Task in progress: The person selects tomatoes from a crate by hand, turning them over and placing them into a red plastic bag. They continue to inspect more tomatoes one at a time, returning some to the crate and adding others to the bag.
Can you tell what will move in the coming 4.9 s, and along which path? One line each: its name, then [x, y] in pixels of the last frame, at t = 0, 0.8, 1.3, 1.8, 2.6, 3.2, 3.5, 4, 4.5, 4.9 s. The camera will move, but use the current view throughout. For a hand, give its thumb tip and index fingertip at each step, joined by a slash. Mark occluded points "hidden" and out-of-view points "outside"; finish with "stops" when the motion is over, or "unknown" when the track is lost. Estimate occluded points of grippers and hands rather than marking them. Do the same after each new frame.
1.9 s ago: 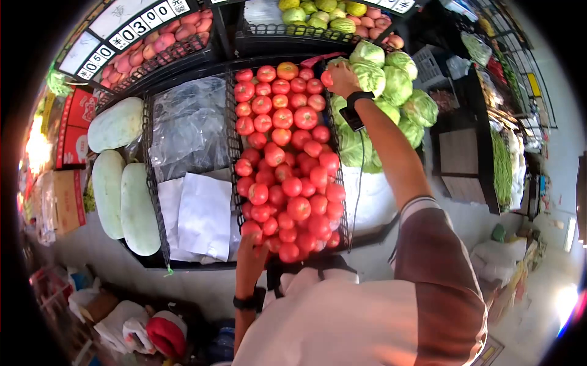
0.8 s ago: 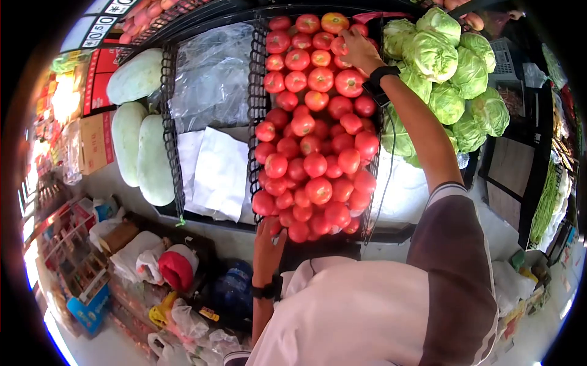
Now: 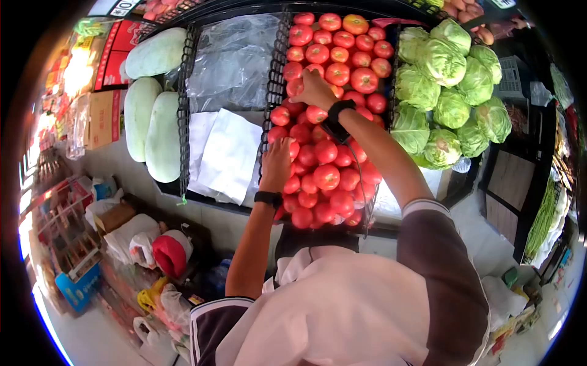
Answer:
red tomato: [295, 88] [293, 92] [305, 89] [304, 88] [305, 86] [307, 87] [307, 87] [307, 87] [307, 87] [312, 87]
left hand: [289, 156]/[292, 140] [282, 100]/[286, 83] [287, 89]/[289, 76] [287, 90]/[289, 82] [288, 88]/[292, 81] [288, 90]/[292, 83] [288, 90]/[291, 82] [290, 88]/[292, 84] [297, 90]/[301, 79] [306, 88]/[312, 77]
right hand: [293, 101]/[304, 76] [305, 92]/[308, 80] [303, 91]/[317, 82] [308, 90]/[314, 88] [301, 88]/[313, 83] [301, 73]/[298, 69] [298, 67]/[295, 62] [298, 62]/[298, 60] [335, 91]/[337, 83] [330, 99]/[336, 83]

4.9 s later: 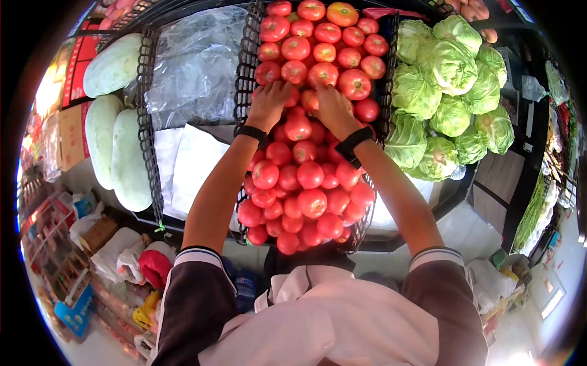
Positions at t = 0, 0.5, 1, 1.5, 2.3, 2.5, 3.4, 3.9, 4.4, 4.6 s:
orange-red tomato: hidden hidden hidden hidden hidden hidden [374, 214] [354, 280] [338, 285] [365, 251]
left hand: [283, 97]/[289, 83] [288, 98]/[290, 88] [310, 103]/[307, 91] [309, 101]/[309, 89] [333, 108]/[335, 99] [333, 119]/[333, 110] [289, 264]/[285, 253] [273, 295]/[272, 283] [264, 298]/[261, 284] [271, 296]/[268, 281]
right hand: [312, 109]/[320, 90] [312, 107]/[321, 89] [363, 104]/[371, 98] [368, 110]/[368, 102] [362, 123]/[363, 122] [352, 140]/[360, 131] [366, 223]/[389, 204] [342, 284]/[364, 277] [326, 293]/[348, 279] [355, 262]/[381, 245]

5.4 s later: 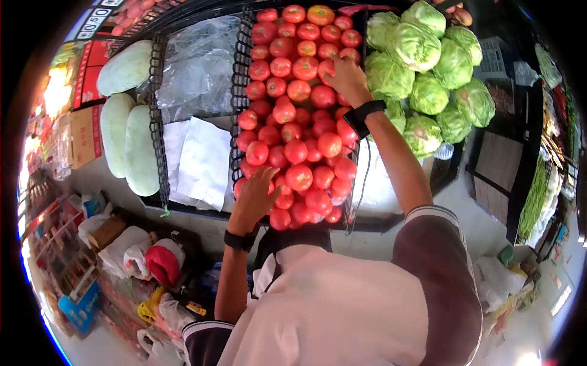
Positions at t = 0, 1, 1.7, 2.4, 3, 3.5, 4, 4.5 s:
orange-red tomato: [327, 70] [296, 50] stops
red tomato: hidden hidden [300, 105] [320, 52] stops
red tomato: [329, 145] [329, 145] [329, 145] [329, 145] [328, 143] [315, 158] [306, 178] [312, 94]
red tomato: [295, 151] [295, 151] [295, 151] [295, 151] [296, 149] [272, 164] [264, 184] [247, 135]
left hand: [281, 188]/[276, 169] [277, 183]/[273, 170] [288, 121]/[281, 97] [298, 138]/[295, 130] [301, 159]/[291, 136] [280, 182]/[271, 147] [268, 202]/[259, 169] [246, 138]/[249, 130]
right hand: [327, 73]/[336, 63] [278, 103]/[271, 87] [301, 119]/[302, 93] [315, 54]/[327, 51] [325, 151]/[328, 130] [310, 180]/[322, 145] [307, 208]/[311, 160] [300, 106]/[318, 81]

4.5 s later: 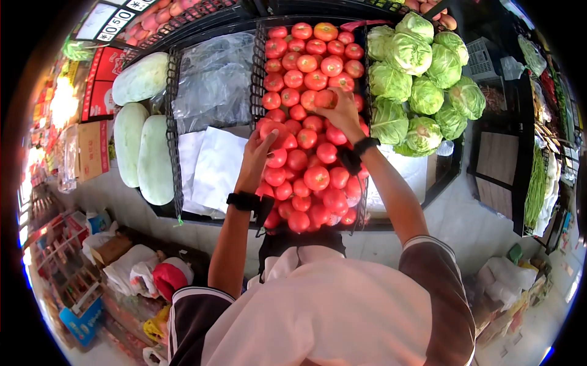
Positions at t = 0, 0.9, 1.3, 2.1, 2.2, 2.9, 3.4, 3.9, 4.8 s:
red tomato: [272, 133] [284, 66] stops
red tomato: [307, 139] [307, 132] [305, 134] [337, 116] [345, 119] [356, 62] [345, 53] stops
left hand: [273, 133]/[274, 129] [289, 72]/[278, 57] [285, 78]/[278, 59] [326, 127]/[321, 110] [335, 130]/[330, 109] [334, 124]/[332, 123] [296, 128]/[292, 121] [289, 149]/[284, 132] [279, 174]/[262, 148]
right hand: [317, 110]/[331, 87] [307, 138]/[309, 124] [308, 141]/[307, 128] [353, 114]/[329, 110] [361, 117]/[335, 113] [352, 71]/[364, 56] [343, 59]/[347, 45] [321, 98]/[324, 89] [288, 150]/[289, 127]

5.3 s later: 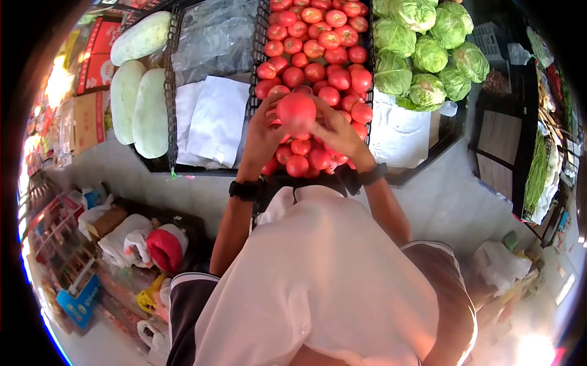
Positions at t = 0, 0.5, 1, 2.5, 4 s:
red tomato: [296, 110] [297, 84] [304, 35] stops
red tomato: hidden hidden hidden [258, 171] [281, 35]
left hand: [299, 118]/[289, 95] [290, 90]/[291, 85] [301, 36]/[293, 35] [265, 195]/[234, 161] [272, 46]/[272, 38]
right hand: [303, 123]/[301, 101] [301, 90]/[306, 81] [301, 38]/[312, 39] [265, 191]/[265, 155] [283, 36]/[292, 35]

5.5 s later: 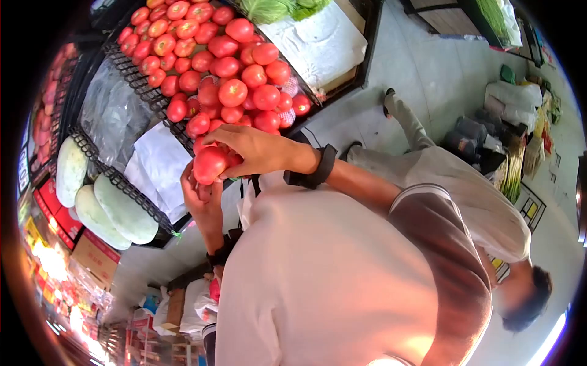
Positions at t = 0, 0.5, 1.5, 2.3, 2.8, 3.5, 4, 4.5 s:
glossy red tomato: [210, 165] [215, 174] [155, 42] [152, 21] hidden hidden hidden hidden
red tomato: hidden hidden hidden hidden hidden [249, 183] [199, 183] [189, 235]
left hand: [217, 178]/[194, 161] [227, 179]/[185, 174] [165, 62]/[144, 57] [172, 73]/[169, 70] [204, 137]/[193, 127] [197, 128]/[190, 128] [188, 195]/[195, 177] [204, 237]/[173, 239]
right hand: [223, 177]/[204, 147] [234, 174]/[206, 156] [153, 39]/[166, 29] [147, 20]/[154, 10] [213, 98]/[200, 89] [245, 187]/[231, 173] [213, 185]/[209, 167] [196, 235]/[186, 213]

